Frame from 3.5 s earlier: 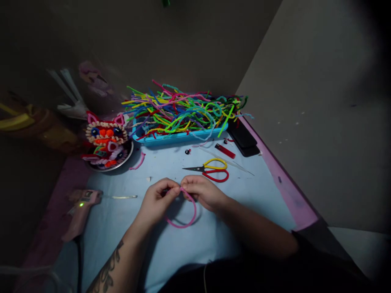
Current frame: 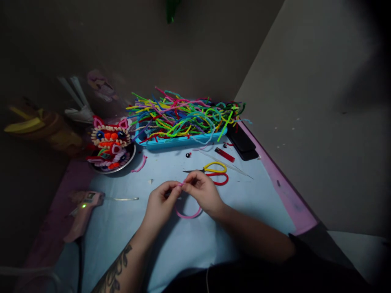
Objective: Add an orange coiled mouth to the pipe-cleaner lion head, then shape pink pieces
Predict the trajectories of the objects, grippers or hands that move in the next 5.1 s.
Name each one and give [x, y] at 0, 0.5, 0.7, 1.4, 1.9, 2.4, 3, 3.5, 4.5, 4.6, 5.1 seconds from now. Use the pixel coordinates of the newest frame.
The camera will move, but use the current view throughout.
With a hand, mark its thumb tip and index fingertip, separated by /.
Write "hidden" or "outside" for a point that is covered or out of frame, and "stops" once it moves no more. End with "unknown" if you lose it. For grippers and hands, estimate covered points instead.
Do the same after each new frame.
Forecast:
pink pipe cleaner loop: [188, 202] [186, 203] [186, 204] [186, 204] [184, 202] [183, 197] [185, 198] [176, 192] [185, 196] [185, 196] [189, 201]
left hand: [181, 186]/[183, 187] [183, 190]/[184, 189] [182, 189]/[182, 190] [181, 187]/[181, 192] [178, 185]/[179, 190] [179, 184]/[178, 185] [181, 186]/[181, 182] [167, 177]/[166, 180] [178, 185]/[178, 183] [179, 185]/[179, 184] [182, 186]/[180, 190]
right hand: [181, 186]/[186, 182] [179, 190]/[183, 181] [179, 190]/[183, 185] [178, 192]/[184, 188] [182, 185]/[183, 189] [183, 184]/[180, 179] [184, 182]/[184, 187] [182, 179]/[179, 181] [181, 184]/[181, 177] [181, 184]/[180, 177] [180, 183]/[182, 186]

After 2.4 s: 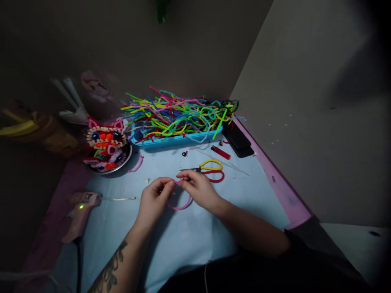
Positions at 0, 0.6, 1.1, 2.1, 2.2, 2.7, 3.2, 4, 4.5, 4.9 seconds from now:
pink pipe cleaner loop: [180, 195] [181, 196] [172, 191] [181, 194] [181, 194] [185, 199] stops
left hand: [175, 182]/[175, 183] [177, 184]/[177, 180] [163, 176]/[162, 179] [174, 184]/[174, 182] [175, 184]/[175, 182] [178, 184]/[176, 188] [176, 185]/[176, 187] [179, 186]/[177, 191] [178, 187]/[177, 183] [176, 184]/[176, 189]
right hand: [179, 183]/[176, 178] [180, 180]/[180, 185] [177, 178]/[175, 180] [177, 182]/[177, 176] [176, 182]/[176, 175] [176, 181]/[178, 184] [181, 180]/[182, 185] [182, 180]/[181, 187] [182, 178]/[183, 181] [182, 180]/[182, 185]

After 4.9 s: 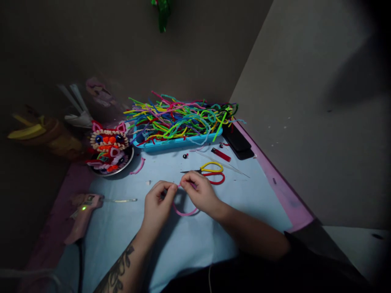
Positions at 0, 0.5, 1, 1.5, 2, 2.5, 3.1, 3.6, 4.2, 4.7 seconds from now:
left hand: [177, 186]/[177, 191] [179, 189]/[175, 182] [174, 188]/[178, 186] [178, 191]/[176, 195] [174, 188]/[174, 187] [180, 191]/[178, 197] [178, 193]/[176, 200] [180, 187]/[179, 193] [175, 187]/[176, 193] [175, 188]/[175, 193]
right hand: [182, 182]/[183, 187] [184, 178]/[184, 183] [183, 180]/[183, 186] [184, 181]/[184, 188] [184, 179]/[185, 184] [186, 179]/[185, 187] [184, 182]/[184, 190] [181, 183]/[179, 186] [181, 185]/[175, 185] [179, 189]/[179, 191]

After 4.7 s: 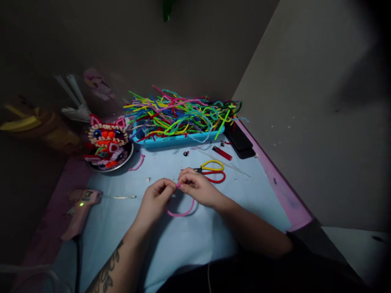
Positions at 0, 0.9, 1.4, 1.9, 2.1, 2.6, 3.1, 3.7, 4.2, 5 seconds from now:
pink pipe cleaner loop: [180, 201] [183, 200] [180, 198] [182, 199] [183, 199] [180, 191] [181, 186] [182, 197] [181, 195] [179, 187]

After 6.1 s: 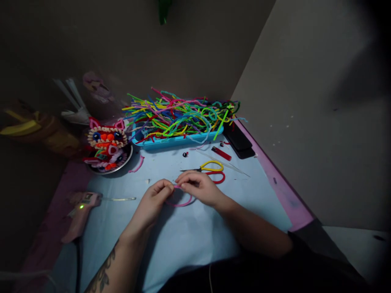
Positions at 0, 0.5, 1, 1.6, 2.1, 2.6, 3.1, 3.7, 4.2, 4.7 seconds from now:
pink pipe cleaner loop: [180, 195] [179, 195] [178, 192] [178, 185] [176, 189] [177, 199] [174, 198] [176, 176] [177, 181] [175, 186]
left hand: [174, 187]/[173, 193] [178, 191]/[178, 197] [176, 192]/[175, 197] [169, 179]/[172, 182] [171, 182]/[171, 188] [177, 186]/[175, 185] [175, 187]/[173, 190] [169, 180]/[168, 181] [168, 182]/[166, 187] [168, 180]/[166, 186]
right hand: [179, 186]/[178, 189] [180, 196]/[180, 198] [179, 193]/[179, 196] [184, 178]/[188, 181] [183, 180]/[184, 184] [181, 188]/[184, 191] [180, 188]/[181, 194] [186, 171]/[187, 176] [185, 174]/[187, 177] [181, 177]/[185, 183]

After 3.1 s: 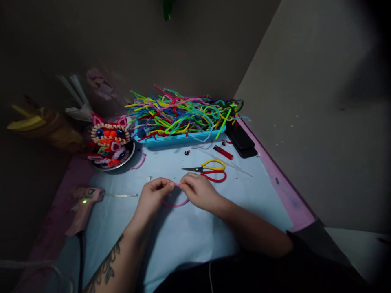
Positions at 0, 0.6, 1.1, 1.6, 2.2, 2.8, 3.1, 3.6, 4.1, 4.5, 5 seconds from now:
pink pipe cleaner loop: [175, 195] [178, 174] [178, 178] [177, 183] [172, 180] [173, 177] [174, 177] [175, 186] [177, 193] stops
left hand: [177, 184]/[174, 187] [170, 177]/[170, 179] [170, 179]/[167, 184] [169, 177]/[168, 183] [163, 174]/[161, 178] [163, 173]/[163, 175] [164, 174]/[165, 177] [167, 178]/[167, 179] [148, 176]/[148, 176] [152, 170]/[148, 166] [154, 172]/[152, 169]
right hand: [181, 185]/[182, 191] [188, 169]/[189, 173] [186, 172]/[189, 175] [183, 175]/[187, 181] [183, 179]/[188, 181] [184, 176]/[189, 178] [184, 176]/[189, 179] [184, 173]/[186, 172] [191, 160]/[192, 159] [170, 107]/[168, 110] [147, 92]/[152, 100]

